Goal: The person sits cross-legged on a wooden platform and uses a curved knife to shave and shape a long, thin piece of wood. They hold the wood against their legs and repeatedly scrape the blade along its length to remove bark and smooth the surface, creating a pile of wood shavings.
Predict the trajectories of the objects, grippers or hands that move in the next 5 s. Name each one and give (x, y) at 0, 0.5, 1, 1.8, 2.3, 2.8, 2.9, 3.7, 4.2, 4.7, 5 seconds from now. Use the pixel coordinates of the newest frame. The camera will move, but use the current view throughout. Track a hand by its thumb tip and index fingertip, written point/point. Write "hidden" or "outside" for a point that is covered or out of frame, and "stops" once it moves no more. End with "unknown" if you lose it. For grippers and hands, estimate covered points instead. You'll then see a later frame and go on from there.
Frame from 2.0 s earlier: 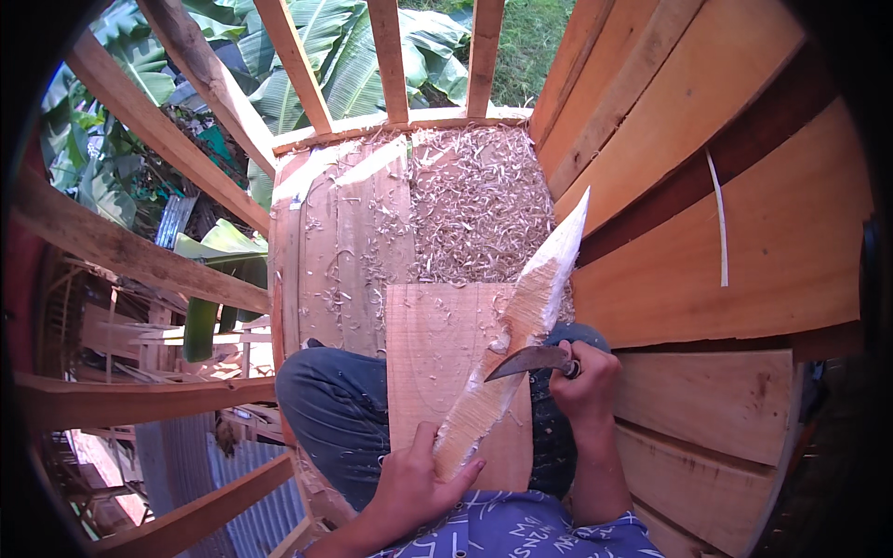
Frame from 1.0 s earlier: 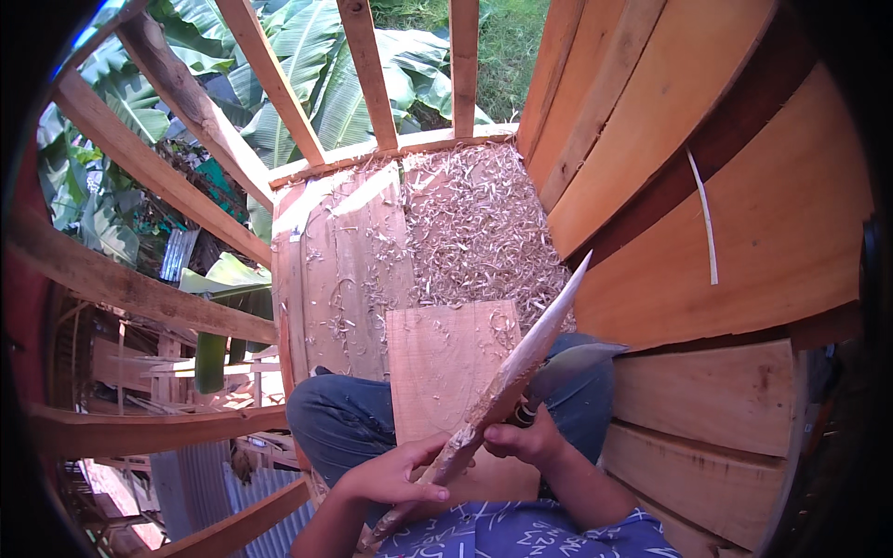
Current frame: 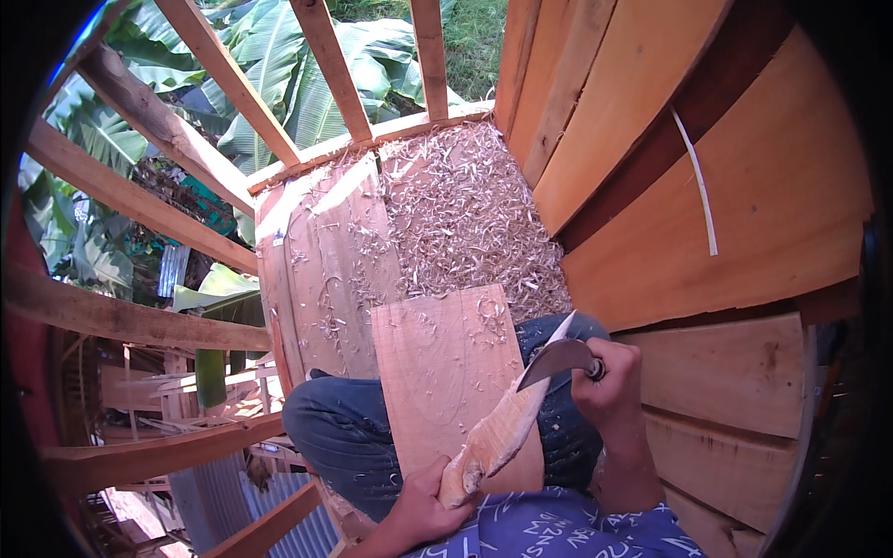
curved knife: (562, 357) (525, 411) (516, 432) (566, 370) (537, 290) (467, 282) (452, 291) (396, 293) (369, 293) (380, 290) (383, 283)
short pale pointed wood piece: (511, 416) (491, 409) (489, 416) (406, 406) (314, 516) outside outside outside stops
long notched wood piece: hidden hidden hidden hidden hidden (405, 546) (405, 546) (405, 546) (424, 550) outside outside
flat rectangular wooden board: (453, 388) (453, 388) (453, 388) (453, 388) (453, 388) (453, 388) (453, 388) (460, 397) (460, 402) (460, 413) (459, 419)
left hand: (480, 494)/(469, 465) (477, 500)/(464, 472) (476, 505)/(464, 474) (428, 494)/(416, 456) (363, 538)/(344, 535) outside outside outside outside outside outside
right hand: (571, 352)/(588, 369) (554, 382)/(566, 390) (542, 406)/(556, 413) (553, 371)/(570, 384) (512, 323)/(539, 341) (463, 318)/(486, 326) (454, 326)/(481, 336) (377, 312)/(390, 306) (390, 317)/(391, 310) (397, 315)/(400, 313) (398, 314)/(399, 305)

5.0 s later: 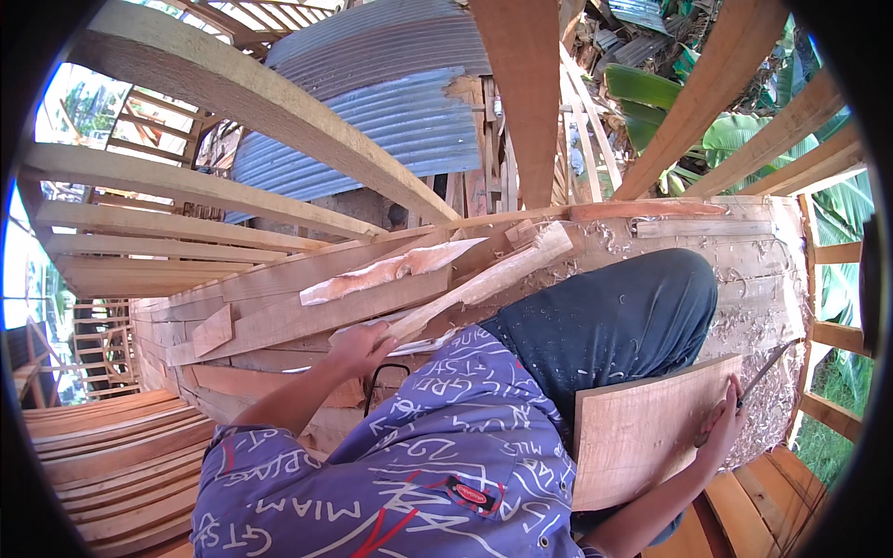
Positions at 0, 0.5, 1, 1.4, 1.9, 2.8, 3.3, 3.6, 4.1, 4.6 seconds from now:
curved knife: (758, 378) (750, 393) (761, 440) (751, 532) (715, 504) (718, 479) (739, 525) (722, 534) (686, 473) (679, 464)
long notched wood piece: (460, 296) (593, 272) (797, 332) (725, 439) (732, 401) (765, 337) (751, 472) (738, 480) (750, 460) (756, 463)
left hand: (394, 344)/(383, 337) (481, 308)/(467, 286) (737, 306)/(727, 275) (759, 331)/(769, 291) (824, 316)/(845, 307) (736, 433)/(736, 424) (697, 487)/(711, 445) (712, 450)/(688, 457) (706, 439)/(690, 434) (655, 499)/(700, 445)
right hand: (735, 385)/(732, 378) (733, 405)/(726, 411) (740, 445)/(738, 428) outside/(730, 512) (660, 532)/(693, 472) (680, 456)/(703, 435) (725, 484)/(739, 470) (720, 485)/(726, 479) (688, 484)/(662, 484) (674, 476)/(657, 495)

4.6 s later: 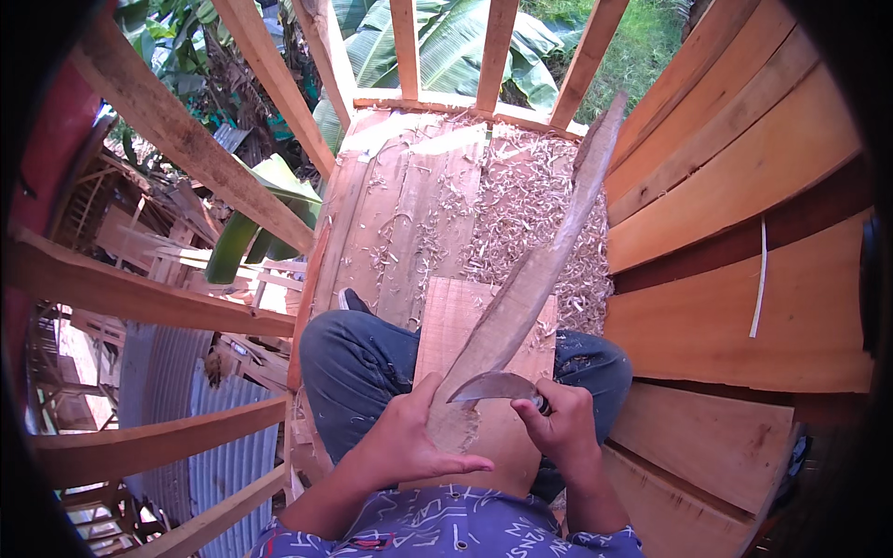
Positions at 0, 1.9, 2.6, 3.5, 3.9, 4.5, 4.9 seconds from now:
curved knife: (502, 386) (493, 406) (493, 414) (491, 421) (564, 368) (522, 406) (496, 403)
long notched wood piece: (539, 275) (512, 274) (518, 280) (515, 281) (520, 292) (530, 303) (518, 302)
left hand: (489, 458)/(462, 384) (490, 448)/(459, 407) (497, 455)/(473, 399) (499, 465)/(473, 409) (505, 475)/(482, 415) (499, 484)/(490, 413) (492, 482)/(481, 416)
right hand: (506, 402)/(539, 407) (504, 413)/(550, 417) (501, 424)/(543, 425) (498, 433)/(548, 431) (555, 387)/(592, 403) (529, 413)/(567, 419) (513, 400)/(555, 407)

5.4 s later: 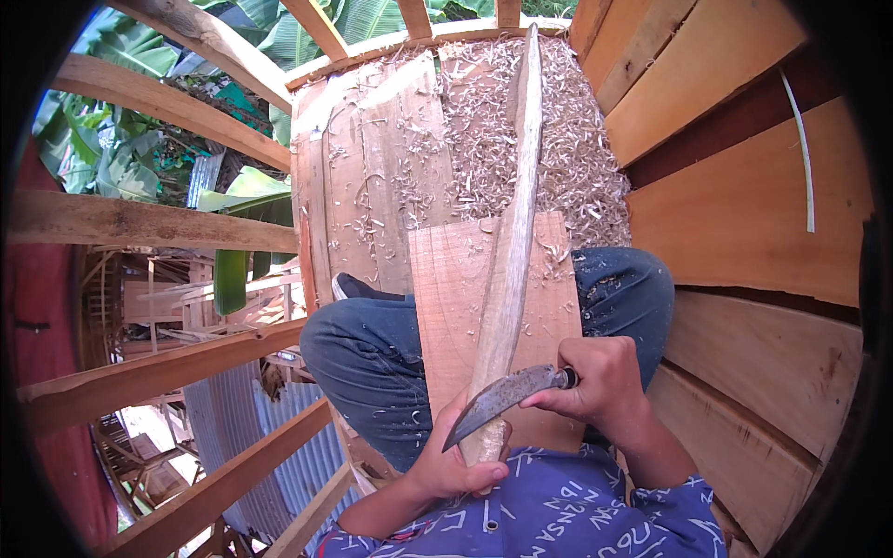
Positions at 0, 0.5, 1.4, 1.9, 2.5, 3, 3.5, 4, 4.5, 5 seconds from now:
curved knife: (509, 391) (573, 321) (524, 378) (524, 387) (569, 344) (532, 337) (512, 364) (622, 198) (521, 352) (543, 339)
long notched wood piece: (515, 237) (499, 236) (523, 229) (522, 232) (491, 216) (498, 219) (497, 222) (567, 269) (508, 230) (511, 224)
left hand: (502, 471)/(508, 392) (501, 465)/(498, 389) (528, 462)/(504, 378) (517, 470)/(495, 378) (510, 454)/(472, 373) (517, 446)/(472, 391) (510, 431)/(461, 381) (524, 463)/(489, 412) (512, 435)/(465, 383) (518, 447)/(474, 393)
right hand: (518, 404)/(579, 379) (571, 337)/(618, 336) (532, 383)/(586, 365) (534, 381)/(591, 364) (566, 355)/(614, 348) (543, 331)/(606, 324) (511, 386)/(576, 367) (608, 240)/(643, 276) (517, 371)/(585, 351) (547, 347)/(603, 345)

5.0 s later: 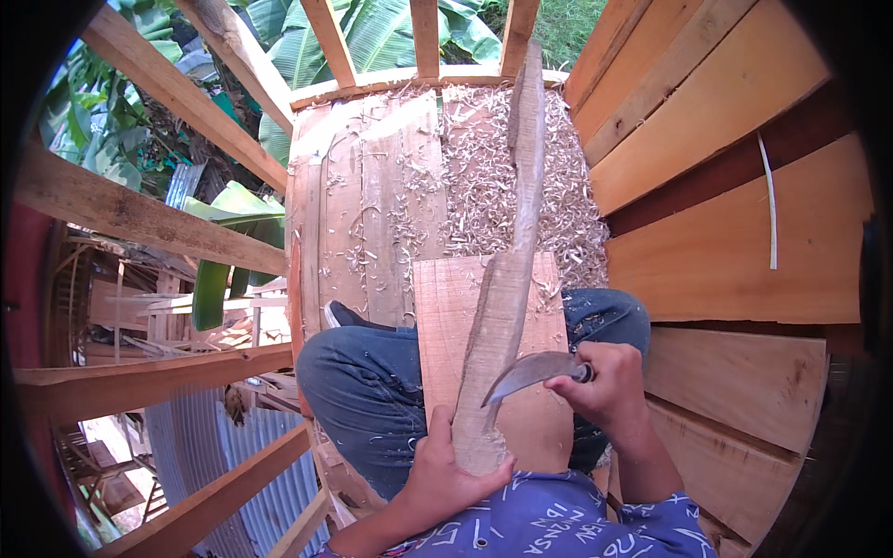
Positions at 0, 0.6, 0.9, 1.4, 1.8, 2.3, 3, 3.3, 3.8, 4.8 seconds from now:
curved knife: (537, 368) (592, 203) (518, 218) (583, 240) (566, 247) (584, 231) (516, 314) (521, 343) (605, 268) (588, 306)
long notched wood piece: (512, 265) (491, 250) (481, 224) (540, 303) (358, 265) (426, 218) (492, 224) (503, 241) (547, 271) (557, 278)
flat rectangular wooden board: (494, 363) (494, 363) (494, 369) (523, 406) (507, 401) (493, 366) stops
left hand: (518, 467)/(475, 419) (530, 470)/(483, 419) (534, 472)/(480, 420) (543, 530)/(502, 476) (446, 434)/(401, 391) (458, 439)/(431, 382) (502, 452)/(473, 375) (515, 454)/(478, 381) (529, 479)/(499, 414) (508, 448)/(488, 397)
right hand: (544, 375)/(590, 373) (581, 225)/(581, 248) (519, 250)/(532, 268) (560, 269)/(564, 272) (543, 273)/(550, 269) (563, 253)/(566, 260) (554, 295)/(564, 309) (556, 322)/(568, 335) (603, 289)/(608, 305) (525, 343)/(517, 348)

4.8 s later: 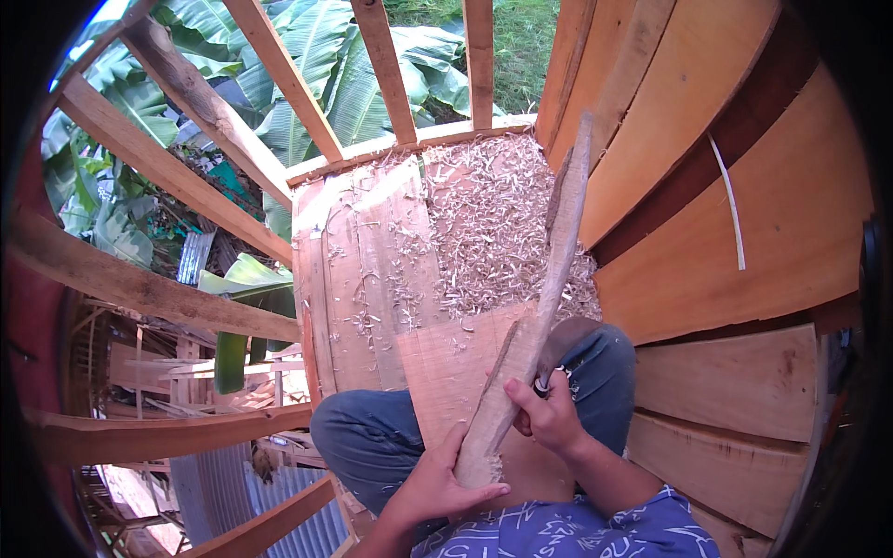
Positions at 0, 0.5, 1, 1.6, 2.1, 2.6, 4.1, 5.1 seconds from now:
curved knife: (561, 345) (526, 404) (503, 406) (512, 407) (559, 352) (490, 394) (619, 270) (615, 273)
long notched wood piece: (532, 324) (474, 306) (482, 303) (494, 313) (529, 327) (534, 287) (563, 346) (508, 345)
left hand: (504, 480)/(484, 436) (492, 444)/(495, 425) (501, 451)/(497, 426) (508, 466)/(504, 446) (510, 478)/(515, 456) (502, 433)/(475, 401) (510, 458)/(488, 455) (494, 454)/(481, 446)
right hand: (505, 385)/(501, 391) (536, 402)/(549, 404) (538, 381)/(548, 390) (545, 381)/(556, 390) (534, 374)/(534, 388) (484, 405)/(491, 398) (611, 298)/(636, 327) (608, 295)/(627, 328)

